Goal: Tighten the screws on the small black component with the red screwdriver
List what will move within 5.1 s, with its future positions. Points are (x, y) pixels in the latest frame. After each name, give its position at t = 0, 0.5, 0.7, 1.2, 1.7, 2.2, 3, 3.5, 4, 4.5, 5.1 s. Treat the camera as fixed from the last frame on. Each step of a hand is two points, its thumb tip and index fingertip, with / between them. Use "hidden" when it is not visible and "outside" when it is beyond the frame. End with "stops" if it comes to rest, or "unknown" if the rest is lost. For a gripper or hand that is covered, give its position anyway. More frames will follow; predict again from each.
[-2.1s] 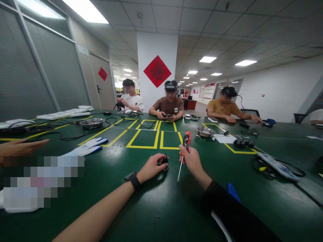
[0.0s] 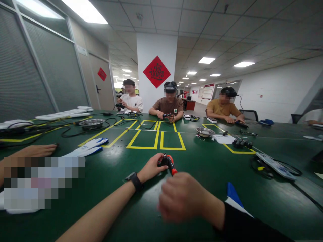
red and black screwdriver: (172, 169) (184, 149) (190, 144) (187, 151) (185, 151) (186, 151) (186, 150) (185, 147) (187, 150) (184, 147) (186, 149)
left hand: (167, 167)/(167, 159) (171, 168)/(170, 159) (173, 171)/(173, 159) (172, 168)/(172, 163) (171, 167)/(171, 163) (170, 166)/(172, 163) (170, 164)/(171, 163) (169, 165)/(173, 161) stops
right hand: (161, 188)/(166, 183) (183, 150)/(181, 155) (186, 147)/(185, 148) (179, 155)/(177, 153) (178, 156)/(174, 156) (178, 156)/(175, 154) (178, 155)/(177, 150) (177, 152)/(180, 148) (176, 152)/(179, 150) stops

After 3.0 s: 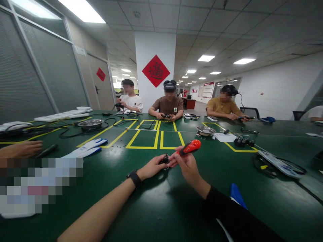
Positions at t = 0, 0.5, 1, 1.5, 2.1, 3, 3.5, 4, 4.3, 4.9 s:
red and black screwdriver: (186, 150) (185, 147) (187, 150) (184, 147) (186, 149) (186, 149) (185, 149) (179, 145) (187, 152) (188, 149)

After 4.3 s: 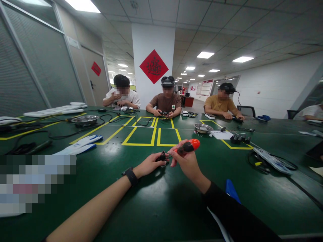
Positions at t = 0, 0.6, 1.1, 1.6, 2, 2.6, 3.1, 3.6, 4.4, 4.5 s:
red and black screwdriver: (184, 149) (184, 145) (187, 147) (185, 147) (184, 143) (202, 144) (188, 151) (183, 149) stops
small black component: (163, 158) (163, 158) (163, 158) (163, 159) (163, 158) (161, 159) (146, 144) (105, 138) (110, 139) (112, 138)
left hand: (166, 163)/(170, 159) (166, 163)/(171, 158) (167, 163)/(171, 156) (166, 163)/(171, 156) (167, 163)/(170, 156) (164, 166)/(166, 154) (148, 146)/(147, 150) (104, 141)/(102, 139) (110, 136)/(110, 137) (110, 135)/(110, 137)
right hand: (172, 152)/(175, 148) (176, 148)/(176, 142) (176, 149)/(179, 148) (175, 150)/(174, 147) (177, 147)/(173, 145) (197, 142)/(191, 143) (184, 149)/(181, 152) (179, 149)/(175, 152) stops

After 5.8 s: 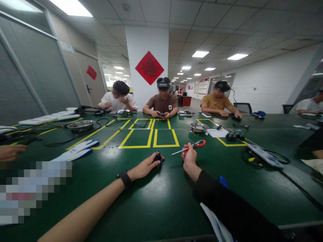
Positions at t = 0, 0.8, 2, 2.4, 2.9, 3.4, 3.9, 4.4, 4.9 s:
red and black screwdriver: (192, 147) (188, 149) (181, 147) (184, 149) (185, 149) (182, 148) (182, 149) (185, 149) (189, 148)
bunch of tiny screws: (112, 147) hidden hidden hidden hidden (144, 158) stops
left hand: (160, 162)/(163, 157) (124, 153)/(112, 145) (133, 142)/(134, 138) (143, 158)/(145, 152) (153, 161)/(158, 155) (141, 142)/(151, 147) (146, 147)/(156, 151) (138, 166)/(144, 150) (141, 160)/(145, 151)
right hand: (189, 143)/(185, 147) (185, 145)/(183, 148) (178, 144)/(176, 149) (182, 146)/(179, 150) (182, 147)/(181, 151) (178, 148)/(177, 151) (179, 146)/(178, 150) (182, 146)/(181, 149) (186, 145)/(185, 149)

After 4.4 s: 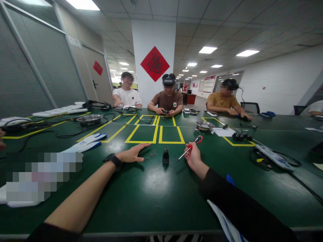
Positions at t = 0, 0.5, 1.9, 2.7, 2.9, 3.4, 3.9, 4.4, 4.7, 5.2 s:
red and black screwdriver: (192, 146) (197, 145) (188, 147) (175, 150) (174, 150) (176, 149) (179, 146) (173, 155) (172, 157) (171, 152)
left hand: (145, 160)/(151, 145) (149, 155)/(152, 147) (149, 157)/(151, 152) (150, 159)/(152, 151) (151, 158)/(152, 150) (152, 153)/(153, 150) (155, 151)/(155, 152) (158, 149)/(157, 152) (159, 145)/(159, 150) (160, 145)/(159, 151)
right hand: (190, 143)/(188, 146) (193, 143)/(192, 146) (183, 143)/(184, 148) (178, 144)/(179, 149) (177, 145)/(179, 149) (180, 143)/(182, 148) (184, 141)/(184, 146) (176, 156)/(170, 151) (176, 154)/(170, 152) (170, 155)/(170, 155)

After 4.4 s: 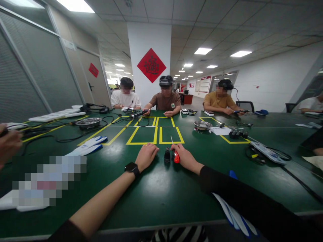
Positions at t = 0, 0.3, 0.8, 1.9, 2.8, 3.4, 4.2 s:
left hand: (160, 149)/(159, 152) (161, 146)/(160, 150) (161, 146)/(160, 151) (166, 153)/(166, 158) (169, 160)/(167, 156) stops
right hand: (177, 156)/(172, 151) (177, 153)/(171, 152) (172, 155)/(171, 155) (169, 154)/(169, 154) (169, 157)/(169, 157) stops

